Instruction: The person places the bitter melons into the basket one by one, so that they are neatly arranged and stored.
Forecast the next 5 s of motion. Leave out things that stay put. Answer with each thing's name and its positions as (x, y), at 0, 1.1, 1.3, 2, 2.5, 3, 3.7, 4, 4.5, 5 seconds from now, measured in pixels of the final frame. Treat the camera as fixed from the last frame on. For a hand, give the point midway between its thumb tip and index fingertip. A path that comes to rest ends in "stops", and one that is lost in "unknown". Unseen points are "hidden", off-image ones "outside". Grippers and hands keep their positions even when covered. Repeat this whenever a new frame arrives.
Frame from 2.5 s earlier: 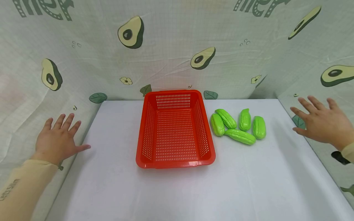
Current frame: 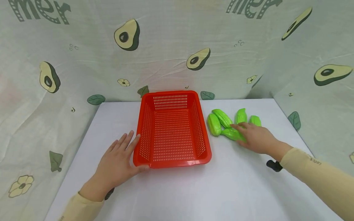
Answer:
green bitter melon: (236, 135) (234, 137) (235, 136) (236, 123) (208, 108) (168, 106) (167, 110) (167, 112) (165, 113) (164, 112)
right hand: (237, 136) (235, 140) (237, 139) (237, 124) (208, 110) (169, 107) (167, 111) stops

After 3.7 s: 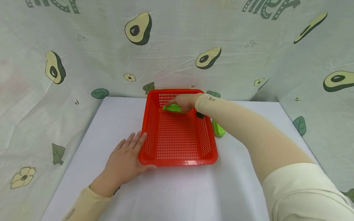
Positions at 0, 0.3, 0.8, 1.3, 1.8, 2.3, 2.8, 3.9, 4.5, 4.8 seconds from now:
right hand: (173, 109) (173, 110) (171, 111) (171, 110) (172, 107) (191, 95) (234, 102) (261, 124) stops

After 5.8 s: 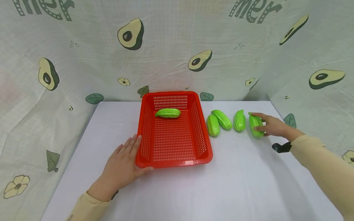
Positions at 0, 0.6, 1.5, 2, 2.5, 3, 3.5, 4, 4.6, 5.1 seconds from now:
green bitter melon: (256, 126) (235, 98) (169, 115) (167, 120) stops
right hand: (256, 122) (233, 97) (167, 117) (166, 123) (166, 124) (166, 124) (166, 122) (167, 118) (221, 100) (243, 114)

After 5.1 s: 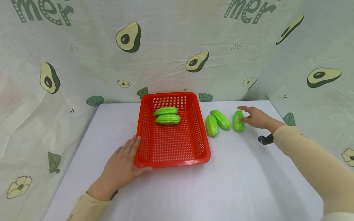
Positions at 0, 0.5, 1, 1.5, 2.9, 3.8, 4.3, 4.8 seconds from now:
green bitter melon: (238, 121) (237, 121) (238, 120) (233, 101) (170, 125) (169, 128) stops
right hand: (241, 114) (237, 118) (237, 118) (232, 101) (167, 129) (167, 131) stops

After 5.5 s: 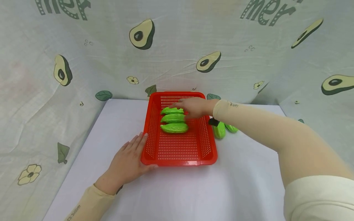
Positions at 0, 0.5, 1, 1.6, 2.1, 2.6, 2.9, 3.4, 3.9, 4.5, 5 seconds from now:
green bitter melon: (231, 128) (231, 128) (231, 128) (233, 122) (234, 122) (235, 121) (238, 119) (232, 99) (193, 112) (179, 132) (176, 135)
right hand: (179, 114) (227, 100) (231, 119) (230, 121) (230, 121) (231, 121) (235, 118) (230, 101) (190, 116) (178, 137) (176, 140)

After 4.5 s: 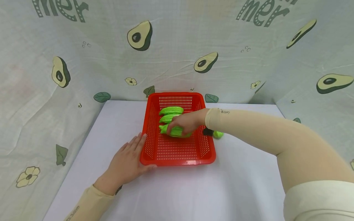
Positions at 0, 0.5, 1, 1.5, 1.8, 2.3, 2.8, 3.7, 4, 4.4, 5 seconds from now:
green bitter melon: (177, 131) (175, 135) (172, 136) (173, 137) (173, 137) (175, 140) stops
green bitter melon: (218, 133) (218, 133) (218, 133) (218, 133) (218, 133) (218, 133) (218, 133) (223, 127) (225, 127) (226, 127) (234, 115)
right hand: (176, 137) (175, 140) (173, 142) (173, 143) (174, 143) (177, 128) (212, 104) (217, 125) (219, 124) (219, 124) (228, 112)

